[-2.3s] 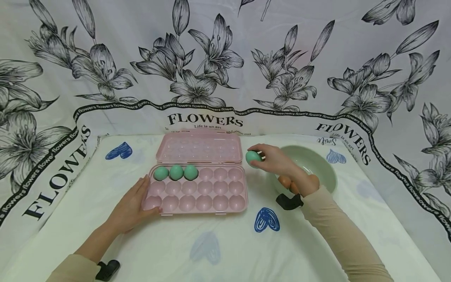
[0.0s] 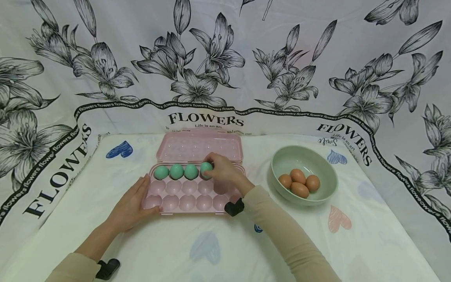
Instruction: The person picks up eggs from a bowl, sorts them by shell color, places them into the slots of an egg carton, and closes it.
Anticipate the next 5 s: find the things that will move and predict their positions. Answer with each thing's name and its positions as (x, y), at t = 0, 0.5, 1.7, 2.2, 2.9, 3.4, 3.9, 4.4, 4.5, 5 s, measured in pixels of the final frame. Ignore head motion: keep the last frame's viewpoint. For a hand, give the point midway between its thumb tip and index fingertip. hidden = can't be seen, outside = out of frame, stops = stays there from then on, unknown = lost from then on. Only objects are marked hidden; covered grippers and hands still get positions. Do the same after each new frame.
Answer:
right hand: (198, 169) (198, 170) (208, 157) (229, 140) (278, 144) (293, 158) (294, 169) (291, 174) stops

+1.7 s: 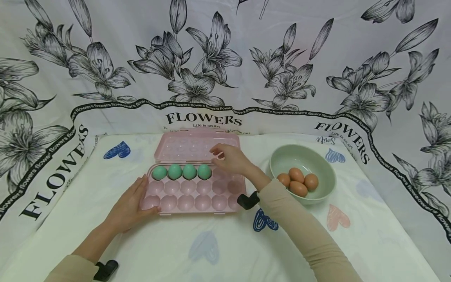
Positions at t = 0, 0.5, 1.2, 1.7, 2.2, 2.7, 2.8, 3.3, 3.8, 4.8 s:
brown egg: (296, 175) (296, 175) (296, 175) (296, 175) (296, 175) (295, 174) (295, 174) (296, 172) (297, 164) (258, 160)
right hand: (206, 157) (227, 139) (276, 143) (291, 157) (293, 168) (289, 173) (289, 173) (289, 171) (290, 162) (250, 159)

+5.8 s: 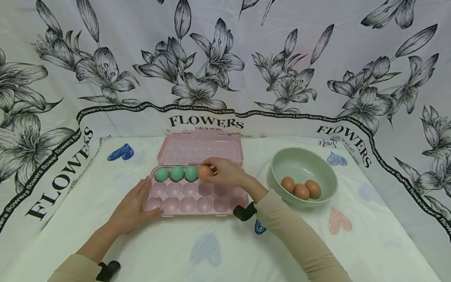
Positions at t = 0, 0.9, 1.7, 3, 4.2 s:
brown egg: (205, 172) (175, 176) (158, 184) (157, 189) (157, 189)
right hand: (197, 174) (167, 178) (149, 185) (156, 182) (236, 140)

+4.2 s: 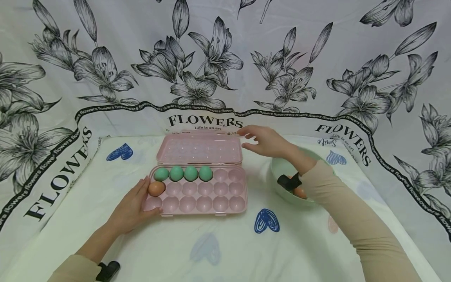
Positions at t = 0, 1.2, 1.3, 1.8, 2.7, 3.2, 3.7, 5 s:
brown egg: (287, 183) (287, 183) (287, 183) (287, 183) (285, 179) (287, 172) (281, 159) (209, 171)
right hand: (235, 140) (283, 167) (284, 170) (285, 180) (280, 181) (281, 172) (275, 159) (201, 173)

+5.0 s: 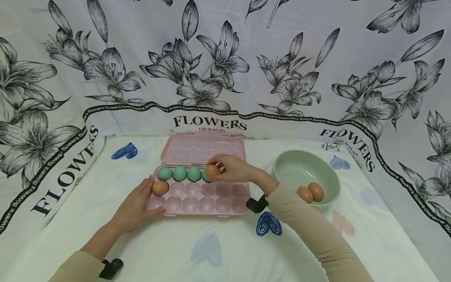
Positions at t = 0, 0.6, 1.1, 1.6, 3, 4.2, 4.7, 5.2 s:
brown egg: (213, 172) (189, 179) (177, 184) (175, 187) stops
right hand: (205, 173) (181, 181) (169, 186) (167, 188) (170, 185) (234, 157) (270, 155) (297, 167)

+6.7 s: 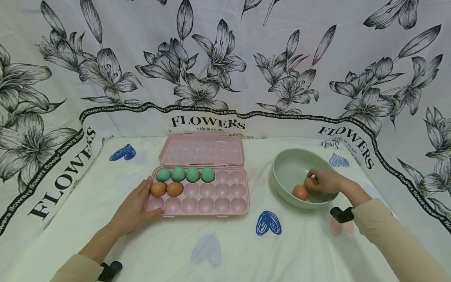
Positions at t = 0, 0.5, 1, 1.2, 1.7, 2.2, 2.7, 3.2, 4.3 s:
brown egg: (311, 184) (308, 171) (296, 160) (290, 157) (268, 154) (244, 159) (225, 165) (211, 172) (189, 187)
right hand: (304, 183) (302, 171) (290, 159) (284, 156) (262, 154) (239, 160) (219, 167) (204, 174) (181, 189)

